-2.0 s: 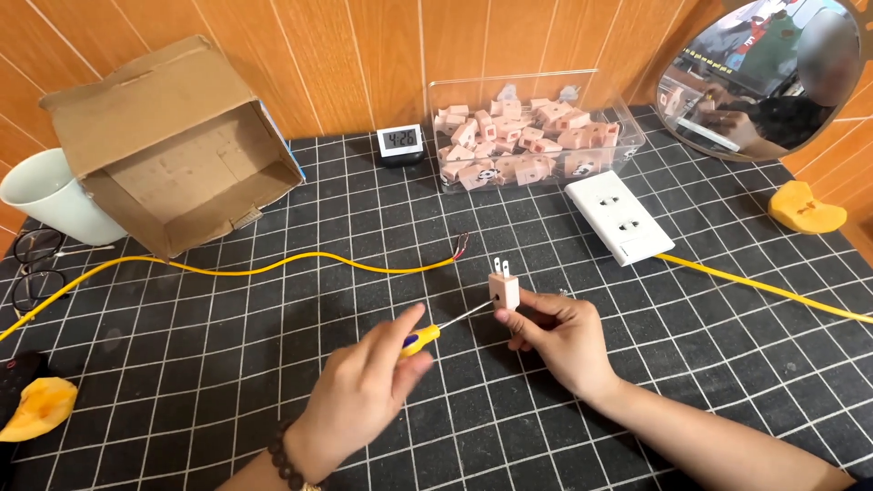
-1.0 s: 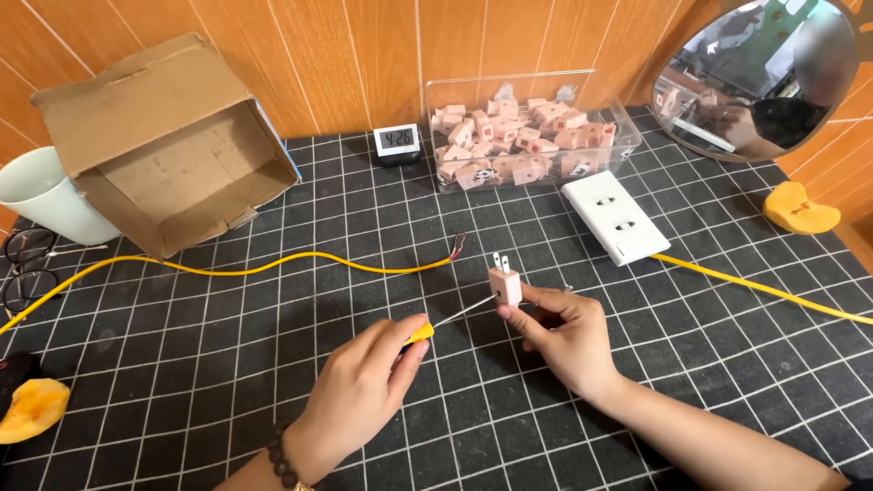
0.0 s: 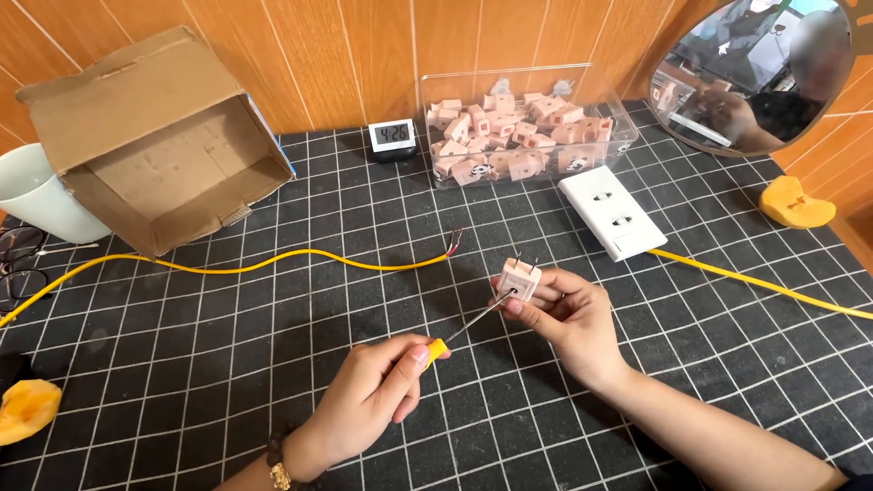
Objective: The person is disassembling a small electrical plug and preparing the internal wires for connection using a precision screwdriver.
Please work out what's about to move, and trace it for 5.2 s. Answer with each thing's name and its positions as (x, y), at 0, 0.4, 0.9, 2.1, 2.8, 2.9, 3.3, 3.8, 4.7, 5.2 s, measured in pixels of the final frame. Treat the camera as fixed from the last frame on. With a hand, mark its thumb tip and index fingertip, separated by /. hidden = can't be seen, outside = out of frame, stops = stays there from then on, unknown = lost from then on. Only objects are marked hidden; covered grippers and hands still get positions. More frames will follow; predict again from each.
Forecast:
yellow and blue screwdriver: (445, 342) (437, 335) (431, 338) (423, 325) stops
pink two-pin plug: (518, 281) (507, 283) (502, 292) (497, 285) (469, 339) (464, 362) (234, 165) (248, 143) (295, 144) (295, 144)
open cardboard box: (158, 142) (158, 142) (158, 142) (158, 142) (158, 142) (158, 142) (158, 142) (158, 142) (207, 143) (211, 140)
left hand: (422, 350)/(448, 363) (425, 354)/(430, 329) (427, 348)/(443, 348) (419, 339)/(423, 320) (453, 373)/(447, 324) (455, 377)/(458, 344) (235, 172)/(233, 161) (224, 150)/(226, 125) (195, 122)/(205, 86) (267, 153)/(266, 156)
right hand: (512, 309)/(512, 283) (503, 317)/(509, 282) (498, 322)/(506, 290) (499, 312)/(498, 279) (476, 362)/(470, 338) (472, 378)/(460, 347) (477, 349)/(464, 325) (477, 346)/(466, 336) (477, 350)/(465, 342) (477, 349)/(465, 344)

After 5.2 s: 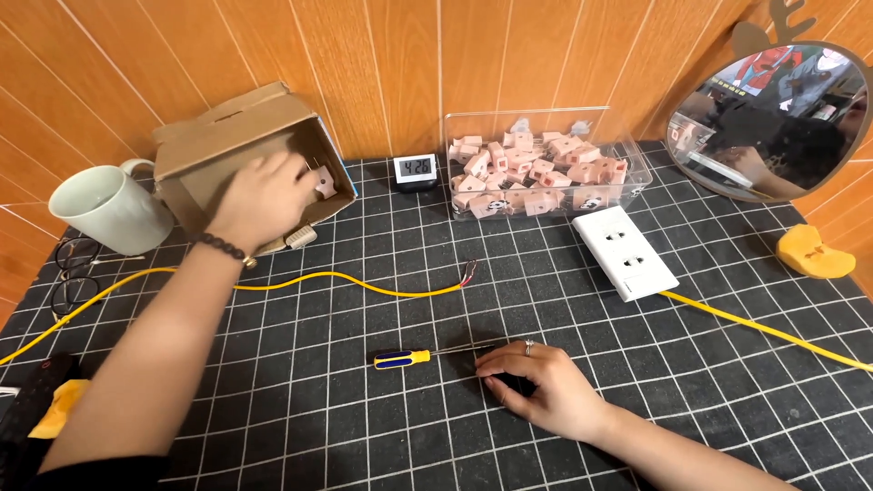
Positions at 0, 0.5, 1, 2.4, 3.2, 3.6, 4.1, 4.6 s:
yellow and blue screwdriver: (430, 355) (430, 355) (430, 355) (430, 355) (445, 336) (450, 362) (441, 348) (445, 353)
pink two-pin plug: hidden hidden hidden (498, 409) (528, 315) (539, 333) (519, 325) (520, 328)
left hand: (302, 182)/(301, 185) (300, 195)/(307, 198) (495, 152)/(479, 178) (480, 414)/(488, 383) (438, 346)/(434, 327) (442, 370)/(444, 351) (430, 355)/(435, 341) (433, 363)/(438, 342)
right hand: (487, 383)/(476, 376) (487, 382)/(477, 377) (488, 386)/(479, 382) (509, 390)/(479, 409) (545, 320)/(514, 298) (530, 337)/(527, 332) (539, 325)/(510, 299) (534, 335)/(512, 305)

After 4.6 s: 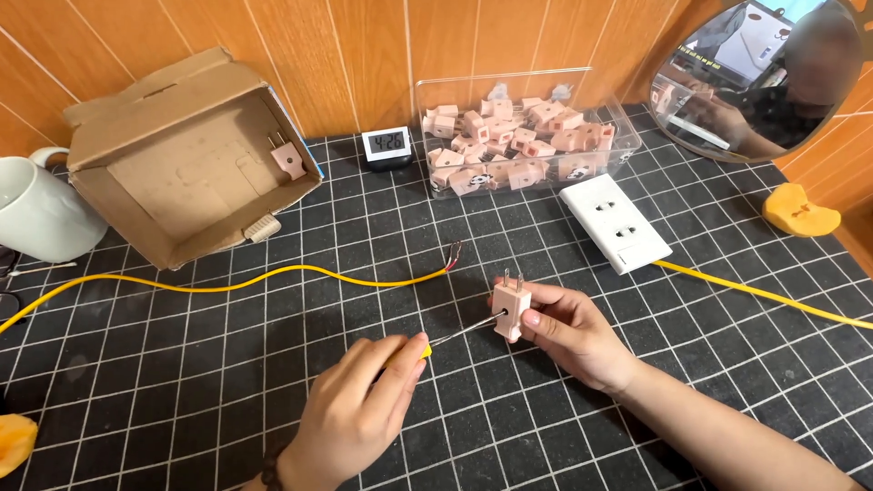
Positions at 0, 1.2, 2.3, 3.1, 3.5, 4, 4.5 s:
yellow and blue screwdriver: (431, 346) (419, 337) (412, 342) (418, 342) stops
pink two-pin plug: (510, 311) (507, 316) (498, 326) stops
left hand: (419, 359)/(423, 337) (387, 333)/(411, 334) (386, 328)/(408, 334) (394, 341)/(411, 333) (397, 343)/(414, 330) (402, 349)/(415, 325) (396, 342)/(415, 334)
right hand: (526, 317)/(499, 286) (513, 333)/(505, 290) (502, 338)/(486, 306) (505, 334)/(491, 304) stops

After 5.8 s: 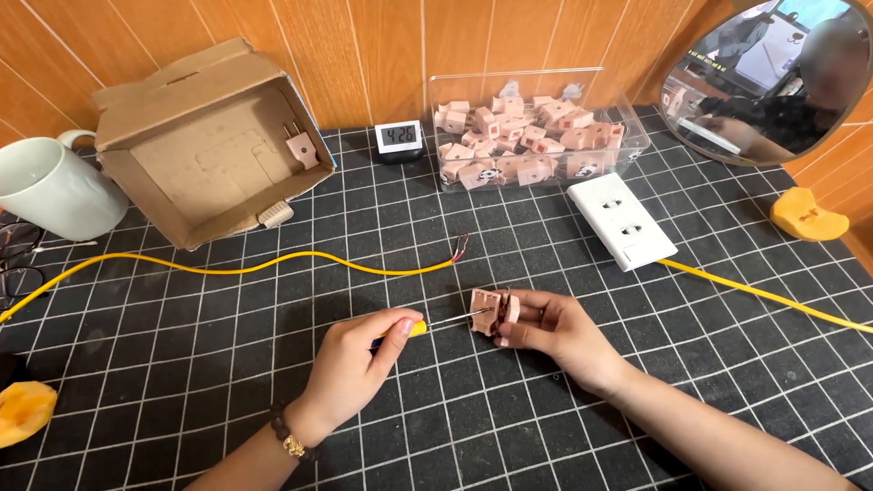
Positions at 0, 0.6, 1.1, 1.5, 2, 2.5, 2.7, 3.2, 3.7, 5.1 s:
yellow and blue screwdriver: (426, 326) (418, 320) (410, 309) (413, 320) (421, 328) (429, 351) (411, 320) (415, 325) (422, 327) (426, 328)
pink two-pin plug: (510, 312) (521, 350) (526, 343) (552, 291) (564, 278) stops
pink plug cover half: (484, 311) (479, 303) (464, 290) (455, 279) stops
metal plug prong: hidden (492, 329) (492, 329) (492, 329) (496, 330) (533, 311) (526, 322) (505, 338) (500, 312) (517, 304)
left hand: (408, 327)/(421, 321) (402, 323)/(412, 315) (392, 317)/(403, 306) (401, 320)/(407, 318) (405, 331)/(415, 323) (413, 340)/(418, 345) (397, 321)/(404, 319) (398, 324)/(406, 321) (410, 338)/(410, 321) (410, 339)/(419, 322)
right hand: (499, 335)/(481, 298) (511, 329)/(491, 295) (518, 320)/(499, 294) (554, 269)/(541, 248) (509, 334)/(493, 315) (541, 315)/(533, 312) (532, 324)/(524, 321) (512, 345)/(503, 337) (513, 316)/(501, 307) (525, 311)/(512, 300)

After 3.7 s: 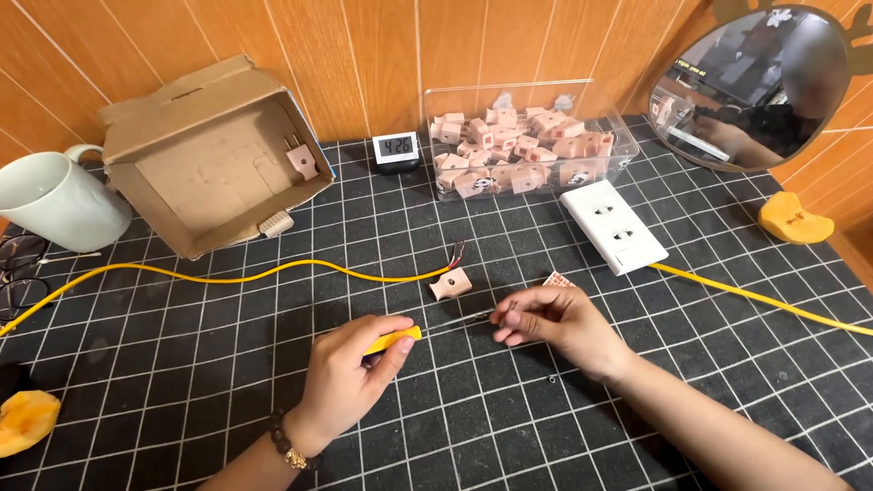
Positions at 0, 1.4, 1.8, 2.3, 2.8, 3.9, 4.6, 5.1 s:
metal plug prong: (496, 316) (513, 308) stops
left hand: (409, 342)/(409, 326) (409, 343)/(418, 327) (410, 344)/(418, 328) (405, 349)/(428, 334) (402, 348)/(426, 336) (410, 350)/(417, 330) stops
right hand: (510, 321)/(497, 312) (521, 316)/(509, 304) (520, 318)/(511, 312) stops

